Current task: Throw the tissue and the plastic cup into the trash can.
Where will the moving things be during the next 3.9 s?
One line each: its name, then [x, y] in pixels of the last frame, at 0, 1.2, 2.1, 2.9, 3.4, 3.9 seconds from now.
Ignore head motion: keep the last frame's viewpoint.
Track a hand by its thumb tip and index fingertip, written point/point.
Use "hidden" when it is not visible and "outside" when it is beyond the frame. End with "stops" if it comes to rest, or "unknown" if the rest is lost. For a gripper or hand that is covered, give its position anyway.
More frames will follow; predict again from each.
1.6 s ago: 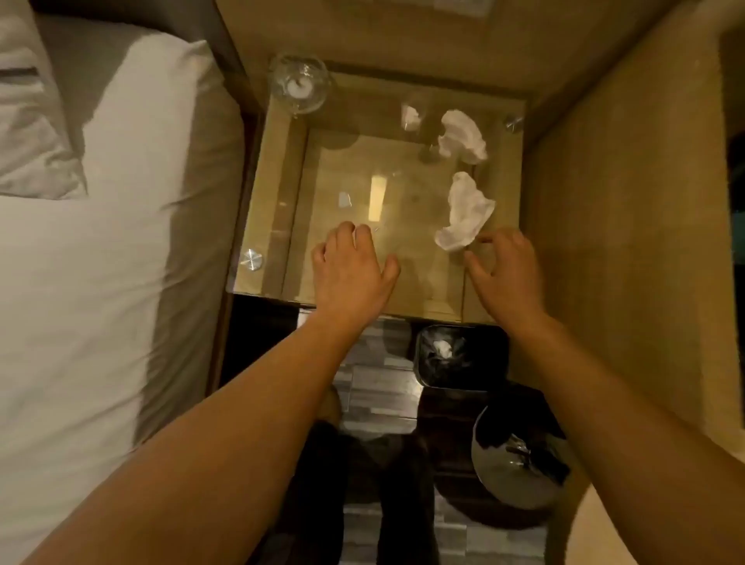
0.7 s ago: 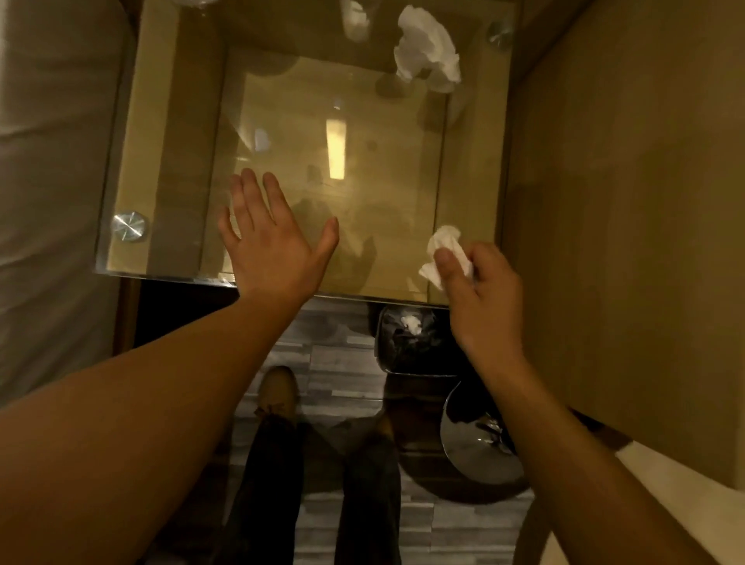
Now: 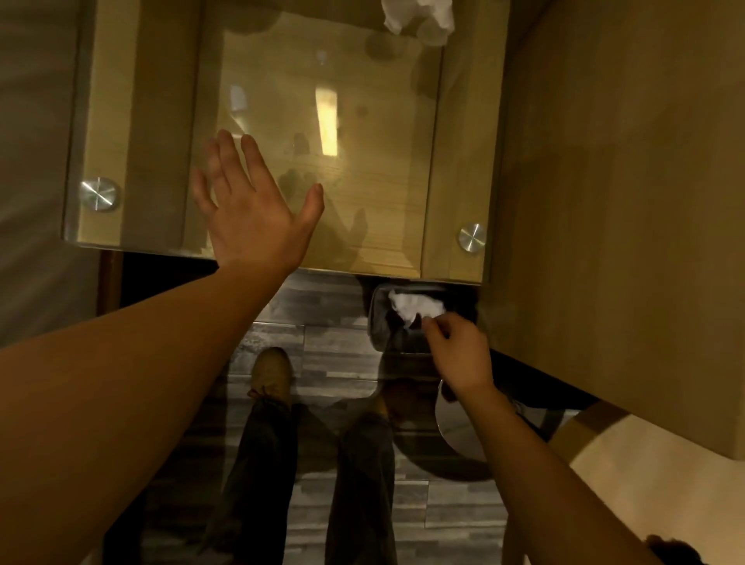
crumpled white tissue: [416, 308] [396, 282] hidden hidden hidden hidden
crumpled white tissue: [419, 15] [433, 113] [403, 308] stops
clear plastic cup: outside outside outside outside outside [432, 307]
right hand: [426, 317]/[427, 334] [417, 81]/[424, 109] [433, 314]/[427, 320] outside outside [402, 314]/[433, 284]

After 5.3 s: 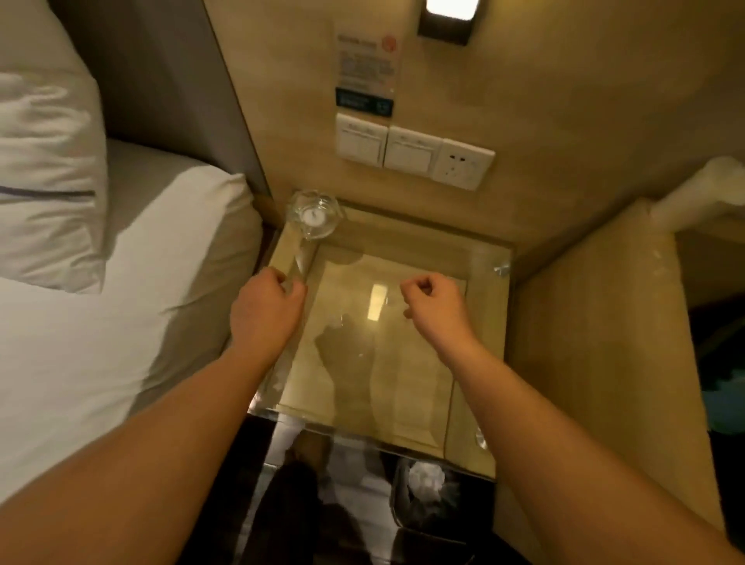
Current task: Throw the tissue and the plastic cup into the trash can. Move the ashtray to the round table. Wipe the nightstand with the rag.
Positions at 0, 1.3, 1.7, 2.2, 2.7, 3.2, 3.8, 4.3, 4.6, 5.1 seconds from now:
round glass ashtray: [314, 214] [341, 211] [533, 289] outside outside outside outside outside outside hidden
dark rag: hidden hidden hidden outside outside outside outside outside outside [370, 347]
left hand: [295, 278]/[284, 283] [317, 201]/[303, 217] [498, 258]/[471, 285] outside outside outside outside outside outside [358, 310]/[361, 315]
right hand: [404, 283]/[403, 293] [367, 216]/[362, 226] [574, 300]/[563, 306] outside outside outside outside outside outside [401, 332]/[396, 330]

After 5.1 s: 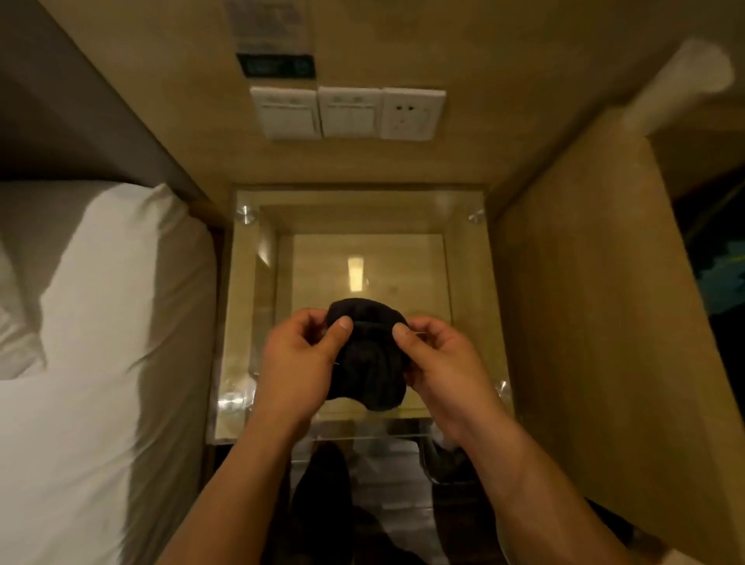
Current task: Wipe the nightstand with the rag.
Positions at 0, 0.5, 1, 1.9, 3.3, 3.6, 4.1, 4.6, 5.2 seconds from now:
dark rag: [367, 353] [253, 205] [244, 211] [242, 256] [261, 417] [303, 448] [311, 212] [298, 215] [316, 301]
left hand: [342, 319]/[347, 322] [233, 177]/[231, 196] [212, 295]/[213, 288] [224, 359]/[208, 343] [203, 351]/[223, 340] [235, 325]/[218, 302] [279, 315]/[269, 282] stops
right hand: [395, 328]/[389, 327] [275, 191]/[269, 187] [244, 217]/[245, 190] [236, 281]/[224, 256] [260, 450]/[244, 432] [290, 447]/[269, 434] [306, 208]/[297, 189] [295, 227]/[287, 212] [313, 325]/[301, 303]

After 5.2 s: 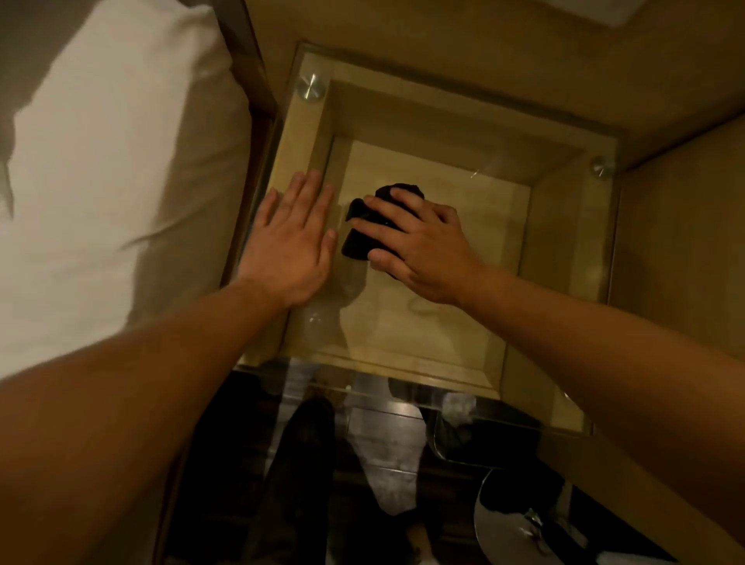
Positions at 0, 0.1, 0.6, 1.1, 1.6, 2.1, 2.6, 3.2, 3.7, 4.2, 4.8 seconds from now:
dark rag: [380, 221] [378, 238] [369, 320] [396, 421] [472, 118] [458, 99] [451, 154] [439, 270] [430, 362] [480, 396] [506, 121]
left hand: [333, 227]/[325, 181] [332, 228]/[326, 181] [334, 227]/[326, 180] [368, 213]/[354, 167] [374, 212]/[369, 165] [373, 216]/[366, 169] [372, 216]/[365, 170] [378, 211]/[369, 165] [379, 213]/[371, 165] [462, 219]/[456, 171] [454, 226]/[452, 179]
right hand: [372, 250]/[359, 219] [371, 269]/[357, 236] [365, 359]/[346, 319] [387, 415]/[360, 399] [475, 114]/[465, 89] [449, 125]/[435, 102] [442, 184]/[430, 152] [430, 306]/[415, 266] [426, 399]/[407, 361] [495, 393]/[469, 375] [500, 125]/[490, 101]

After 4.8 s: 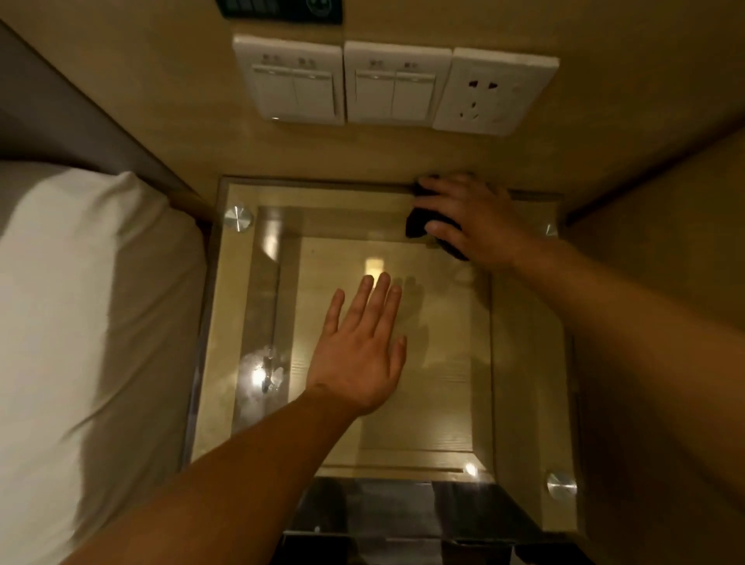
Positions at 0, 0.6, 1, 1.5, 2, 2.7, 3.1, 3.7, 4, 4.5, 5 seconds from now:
dark rag: [433, 219] [441, 243] [451, 333] [454, 424] [458, 490] [577, 303] [524, 229] [532, 295] [537, 363] [544, 456] [543, 506]
left hand: [400, 333]/[390, 284] [402, 334]/[391, 284] [402, 335]/[390, 285] [402, 336]/[391, 285] [406, 336]/[392, 283] [472, 341]/[464, 293] stops
right hand: [426, 226]/[414, 200] [430, 279]/[416, 244] [441, 378]/[426, 333] [446, 474]/[428, 423] [460, 545]/[433, 495] [578, 300]/[565, 275] [505, 246]/[497, 210] [511, 329]/[504, 286] [514, 398]/[508, 349] [516, 496]/[512, 441] [532, 539]/[517, 504]

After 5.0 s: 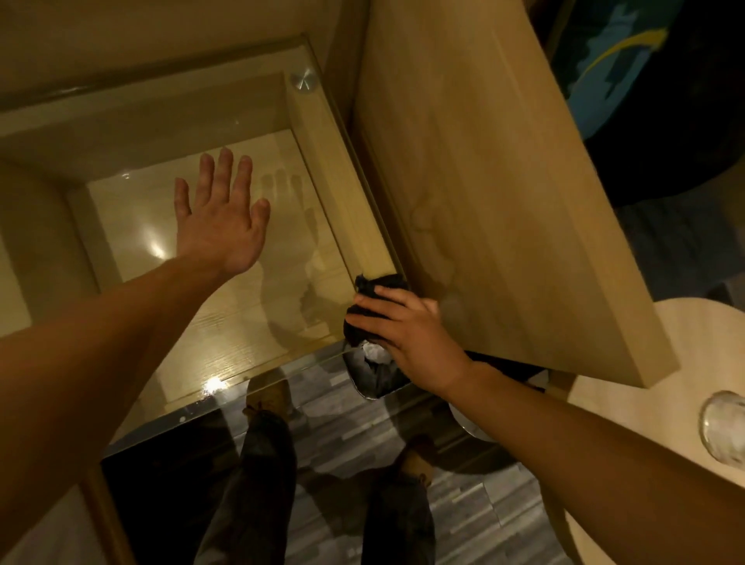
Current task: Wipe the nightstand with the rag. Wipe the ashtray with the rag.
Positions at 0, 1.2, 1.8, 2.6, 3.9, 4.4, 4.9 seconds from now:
round glass ashtray: [725, 429] [725, 429] [727, 426] [694, 441] hidden hidden hidden
dark rag: [374, 308] [711, 525] [669, 499] [669, 508] hidden hidden hidden
left hand: [261, 199]/[241, 161] [694, 481]/[681, 468] outside/[701, 385] [716, 441]/[697, 419] unknown
right hand: [373, 336]/[351, 315] [744, 545]/outside outside [711, 517]/[708, 527] unknown

